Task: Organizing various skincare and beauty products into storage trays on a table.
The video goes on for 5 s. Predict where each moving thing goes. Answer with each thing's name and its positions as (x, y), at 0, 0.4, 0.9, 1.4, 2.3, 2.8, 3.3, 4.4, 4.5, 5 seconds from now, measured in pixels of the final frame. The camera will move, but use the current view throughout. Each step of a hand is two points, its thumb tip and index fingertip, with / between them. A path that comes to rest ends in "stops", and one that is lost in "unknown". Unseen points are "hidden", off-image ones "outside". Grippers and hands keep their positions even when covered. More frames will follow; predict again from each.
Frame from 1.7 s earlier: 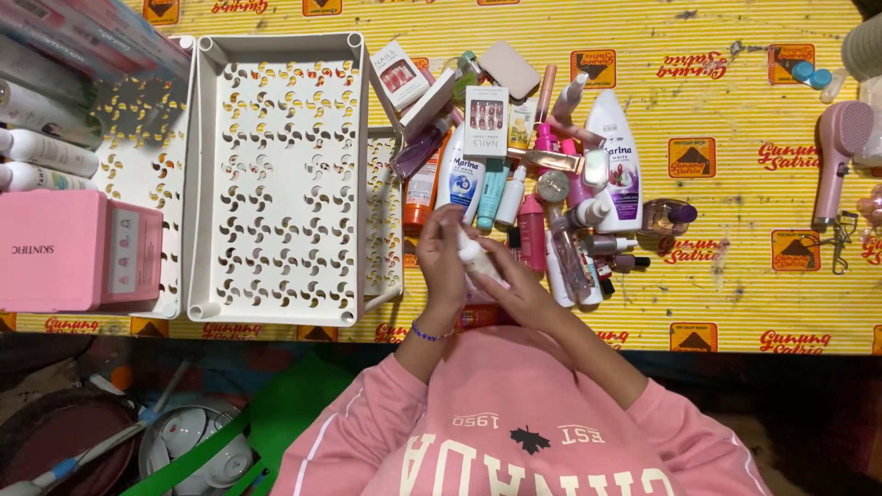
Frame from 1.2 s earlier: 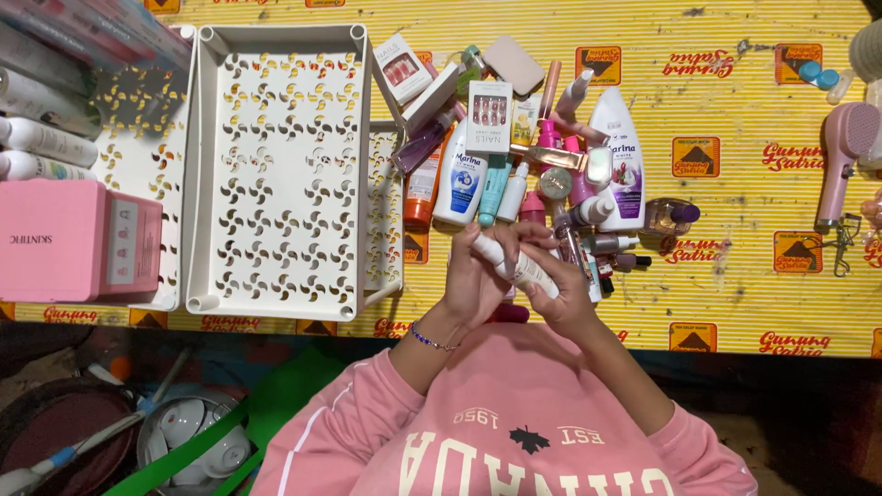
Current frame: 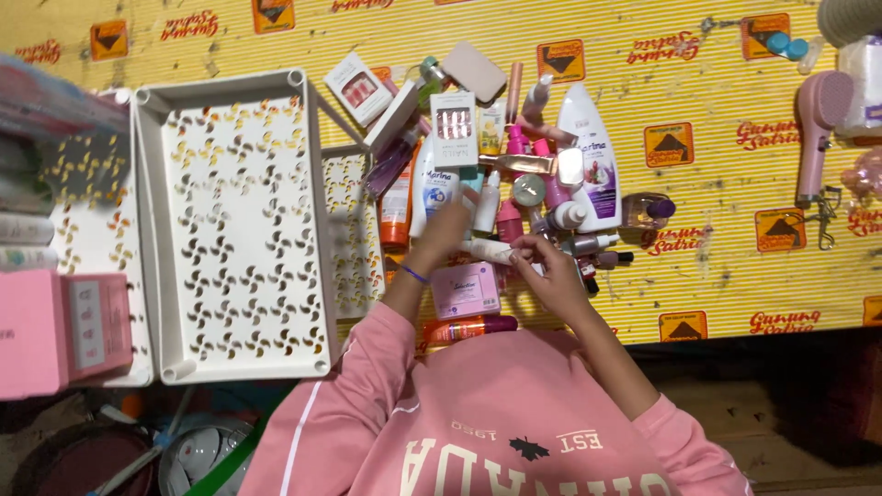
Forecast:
white spray bottle with green logo: (493, 251) (482, 253) (482, 253) (482, 253) (482, 253) (482, 253) hidden (569, 243) (584, 247) (565, 254)
purple spray bottle: (390, 165) (401, 160) (472, 269) (482, 285) (400, 285) (408, 261) (392, 268) stops
clear pink mist bottle: (547, 265) (547, 265) (547, 265) (547, 265) (547, 265) (533, 258) (444, 269) (468, 262) stops
orange bottle with purple cap: (466, 329) (466, 329) (466, 329) (466, 329) (466, 329) (466, 329) (466, 329) (470, 334) (465, 340) (445, 254)
left hand: (468, 221)/(465, 221) (400, 185)/(377, 171) (461, 296)/(445, 265) (465, 310)/(455, 274) (430, 285)/(412, 272) (432, 259)/(413, 244) (451, 326)/(408, 301) (447, 344)/(446, 314) (441, 348)/(442, 316) (442, 278)/(417, 265)
right hand: (516, 263)/(514, 245) (530, 247)/(525, 233) (547, 233)/(542, 218) (537, 267)/(536, 248) (561, 277)/(573, 255) (551, 276)/(536, 250) (454, 281)/(453, 254) (580, 267)/(568, 242) (595, 271)/(581, 245) (560, 288)/(564, 252)

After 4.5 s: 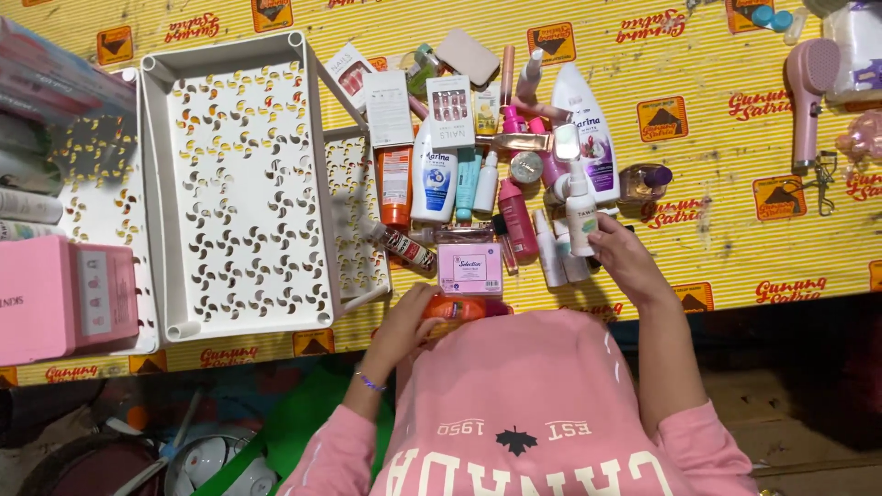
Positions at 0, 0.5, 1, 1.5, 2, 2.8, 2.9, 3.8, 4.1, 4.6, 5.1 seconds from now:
white spray bottle with green logo: (580, 215) (561, 223) (484, 243) (436, 262) (444, 263) (440, 249) (438, 249) (14, 262) (31, 199) (94, 226) (104, 228)
orange bottle with purple cap: (466, 309) (443, 227) (453, 229) stops
white spray bottle: (487, 183) (487, 183) (487, 183) (487, 183) (495, 177) (513, 165) (522, 162) (110, 180) (51, 175) (88, 194) (98, 196)
left hand: (443, 321)/(443, 290) (442, 253)/(417, 241) (489, 245)/(485, 230) (449, 271)/(436, 248) (456, 270)/(439, 246) (453, 259)/(434, 235) (449, 259)/(429, 237) outside outside outside outside
right hand: (591, 235)/(577, 212) (558, 254)/(560, 220) (498, 273)/(494, 251) (556, 249)/(571, 236) (485, 185)/(480, 168) (511, 170)/(525, 160) (523, 164)/(539, 148) (9, 250)/outside outside outside outside

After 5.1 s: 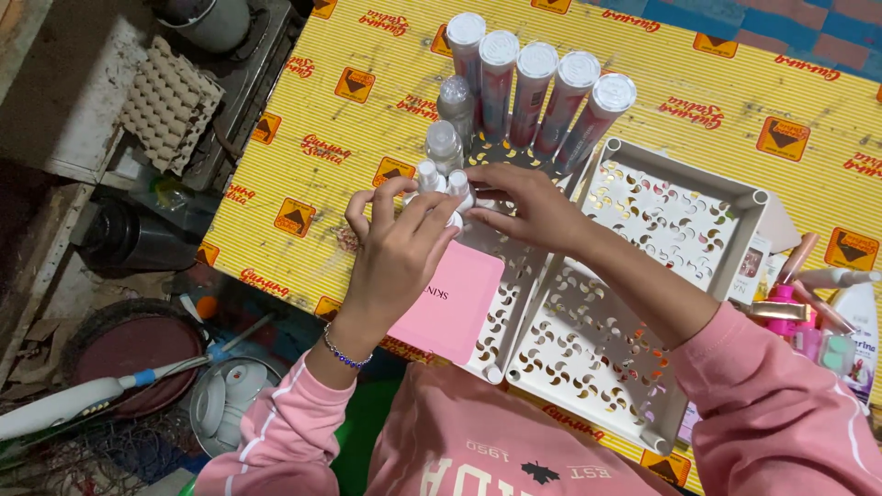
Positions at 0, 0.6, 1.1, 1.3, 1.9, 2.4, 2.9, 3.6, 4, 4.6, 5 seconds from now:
white spray bottle with green logo: (452, 220) (418, 207) stops
orange bottle with purple cap: (673, 353) (673, 353) (681, 363) (667, 359) (700, 334) (714, 353) stops
white spray bottle: (460, 190) (438, 182) stops
press-on nails box: (712, 245) (712, 245) (712, 245) (712, 245) (712, 245) (712, 245) (710, 243) (715, 290) (663, 284) (654, 288) (654, 288)
shiny rose-gold tube: (852, 334) (852, 334) (852, 334) (852, 334) (852, 334) (798, 302) hidden hidden (728, 322) stops
pale pink-white spray bottle: (809, 260) (809, 260) (809, 260) (809, 260) (809, 260) (809, 260) (809, 260) (799, 256) (773, 274) (669, 327) (769, 414)
white spray bottle with green label: hidden hidden hidden hidden hidden hidden hidden (767, 246) (767, 246) (710, 236) (738, 253)
left hand: (459, 220)/(461, 197) (712, 417)/(737, 382) (699, 387)/(712, 358) (666, 366)/(686, 347) (753, 365)/(739, 324) (713, 338)/(750, 324) (733, 298)/(753, 280) (731, 318)/(737, 272) (714, 309)/(690, 266) (709, 312)/(715, 307) (853, 470)/(871, 432)
right hand: (474, 214)/(461, 179) (844, 319)/(846, 285) (775, 392)/(778, 371) (750, 402)/(747, 371) (738, 404)/(738, 372) (864, 329)/(851, 309) (765, 330)/(748, 325) (815, 269)/(843, 263) (828, 271)/(821, 268) (704, 253)/(721, 253) (742, 260)/(752, 252)

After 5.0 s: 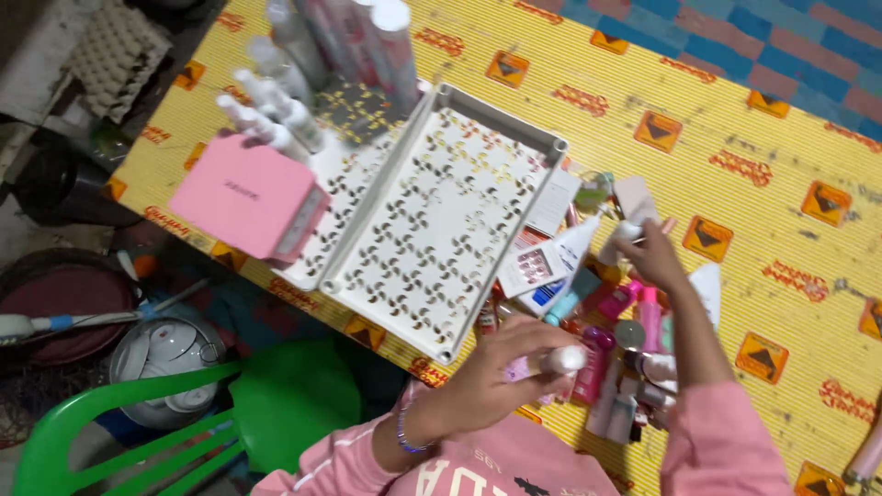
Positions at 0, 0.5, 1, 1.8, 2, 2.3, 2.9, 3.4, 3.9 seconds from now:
pale pink-white spray bottle: (562, 361) (294, 172) (318, 163) (322, 177) (314, 160) stops
white spray bottle with green label: (623, 240) (388, 170) (335, 142) stops
left hand: (563, 386)/(576, 348) (250, 171)/(221, 137) (260, 137)/(241, 107) (265, 147)/(256, 107) (297, 191)/(288, 144) (426, 331)/(447, 296) (532, 348)/(524, 305) (523, 340)/(526, 292) (572, 396)/(576, 368)
right hand: (618, 243)/(631, 238) (374, 194)/(365, 147) (314, 148)/(310, 113) (317, 140)/(313, 107) (360, 159)/(357, 127) (545, 241)/(548, 213) (611, 364)/(628, 332) (629, 392)/(635, 369) (625, 388)/(649, 368)

